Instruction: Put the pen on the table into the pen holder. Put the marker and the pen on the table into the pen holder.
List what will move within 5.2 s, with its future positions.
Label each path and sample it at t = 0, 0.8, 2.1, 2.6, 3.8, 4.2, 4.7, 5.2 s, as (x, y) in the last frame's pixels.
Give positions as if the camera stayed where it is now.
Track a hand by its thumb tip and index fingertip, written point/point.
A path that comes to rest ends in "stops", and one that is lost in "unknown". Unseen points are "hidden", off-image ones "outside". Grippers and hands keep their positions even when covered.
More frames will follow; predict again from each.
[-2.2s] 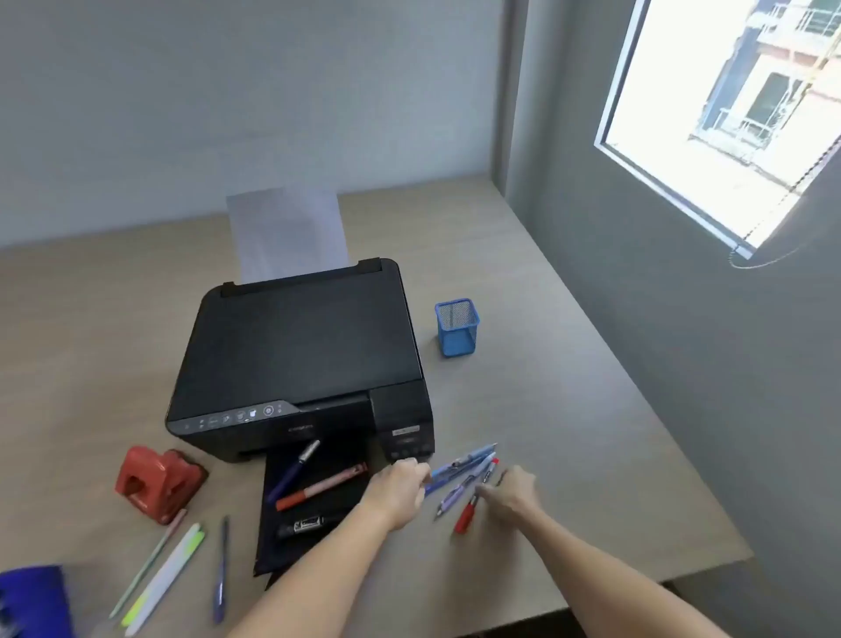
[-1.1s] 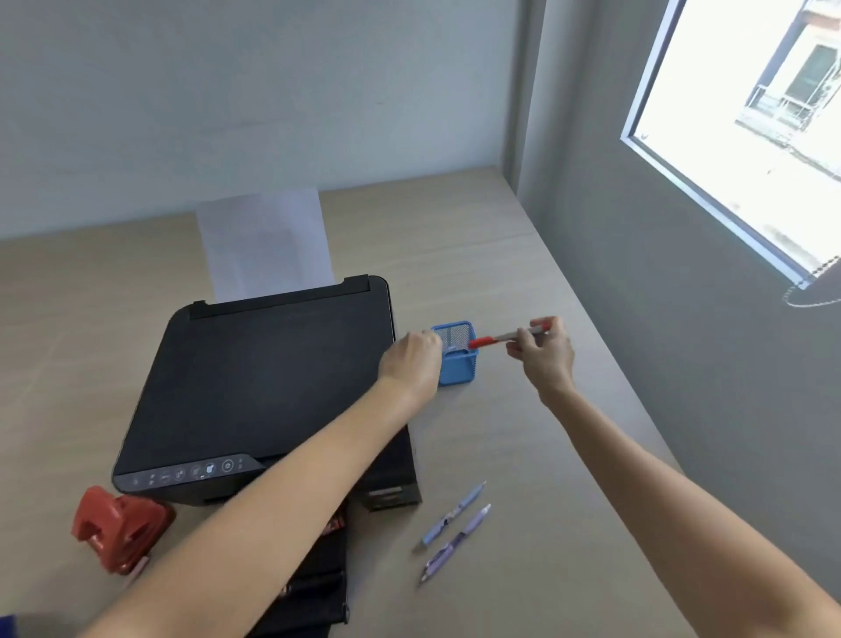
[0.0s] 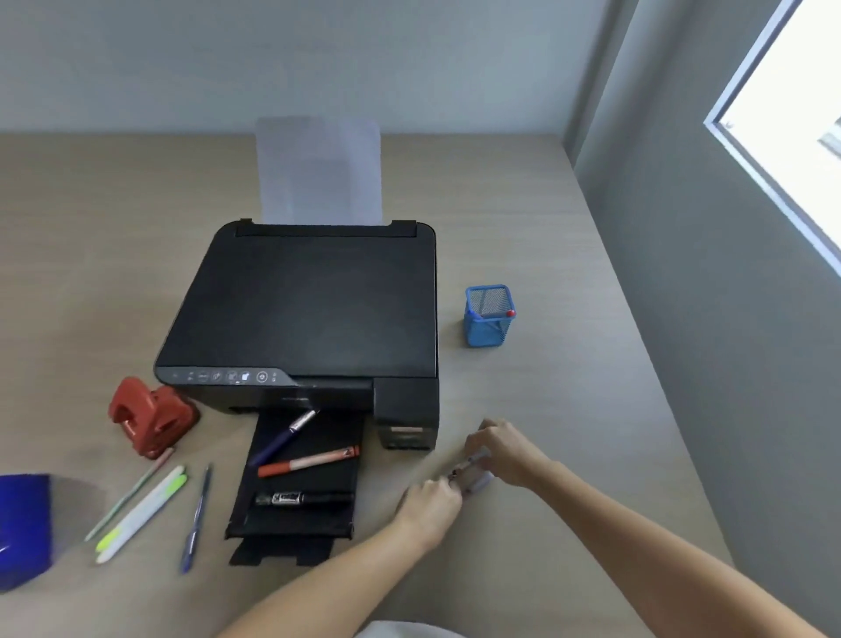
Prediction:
light blue pen: (469, 462) (542, 300) (452, 315) hidden hidden hidden hidden hidden
lilac pen: (467, 491) (469, 300) (472, 294) (472, 294) hidden hidden hidden hidden
black marker: (302, 499) hidden (313, 511) hidden (459, 307) (468, 307) (483, 301) (483, 301)
blue marker: (282, 438) (282, 438) (282, 438) (284, 432) (470, 301) (478, 304) (485, 303) (485, 303)
red marker: (307, 460) (307, 460) (307, 460) (307, 476) (507, 284) (504, 295) (504, 307) (504, 307)
left hand: (434, 494)/(443, 480) (435, 301)/(443, 310) (299, 518)/(307, 493) (282, 446)/(278, 427) (475, 303)/(472, 303) (491, 300)/(479, 305) (436, 221)/(432, 236) (96, 466)/(86, 478)
right hand: (475, 456)/(466, 449) (540, 291)/(535, 298) (352, 481)/(358, 491) (341, 476)/(348, 464) (541, 279)/(530, 285) (521, 291)/(515, 290) (484, 228)/(483, 217) (133, 404)/(136, 403)

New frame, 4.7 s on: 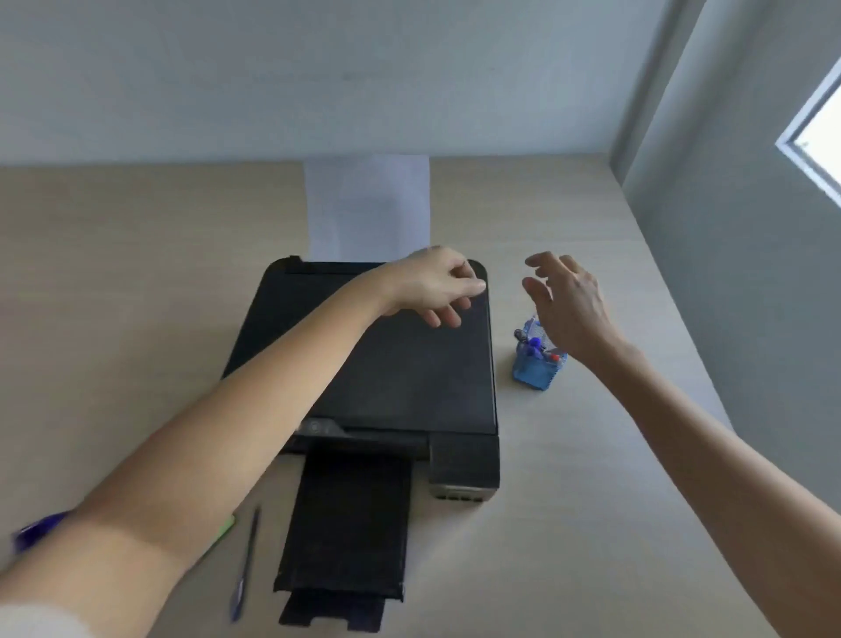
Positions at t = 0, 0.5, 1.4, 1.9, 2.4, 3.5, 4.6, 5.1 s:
thin green and pink pen: (154, 558) (154, 558) (171, 550) (179, 579) (189, 585) (238, 396) hidden hidden
white highlighter with yellow cap: (147, 588) (147, 588) (147, 588) (161, 600) (171, 584) (233, 395) hidden (515, 325)
white highlighter with green cap: (225, 527) (225, 527) (225, 527) (225, 527) (224, 574) (311, 425) (545, 332) (514, 327)
blue ballpoint pen: (244, 563) (244, 563) (260, 594) (262, 578) (246, 579) (306, 435) (555, 332) hidden
blue mesh pen holder: (537, 362) (537, 362) (537, 362) (537, 362) (537, 362) (537, 362) (537, 362) (525, 346)
left hand: (481, 280)/(474, 292) (126, 537)/(115, 553) (167, 570)/(168, 554) (172, 611)/(172, 592) (173, 603)/(172, 587) (248, 415)/(223, 444) (526, 328)/(523, 325) (508, 302)/(525, 328)
right hand: (529, 280)/(526, 266) (164, 482)/(167, 480) (229, 542)/(245, 537) (244, 552)/(259, 537) (230, 564)/(233, 562) (291, 414)/(269, 422) (551, 326)/(546, 335) (561, 306)/(534, 332)

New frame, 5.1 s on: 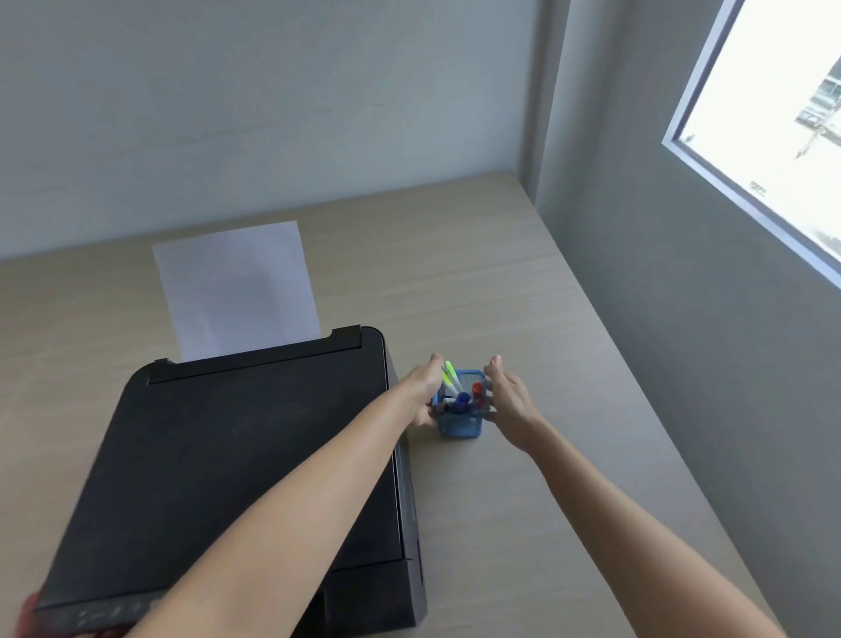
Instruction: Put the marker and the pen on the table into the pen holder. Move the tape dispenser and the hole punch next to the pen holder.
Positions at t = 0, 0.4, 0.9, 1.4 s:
blue mesh pen holder: (460, 408) (452, 402) (341, 514) hidden
left hand: (437, 357)/(459, 385) (428, 340)/(439, 367) (178, 394)/(211, 434) outside
right hand: (492, 355)/(471, 385) (479, 340)/(465, 375) (293, 320)/(307, 359) outside

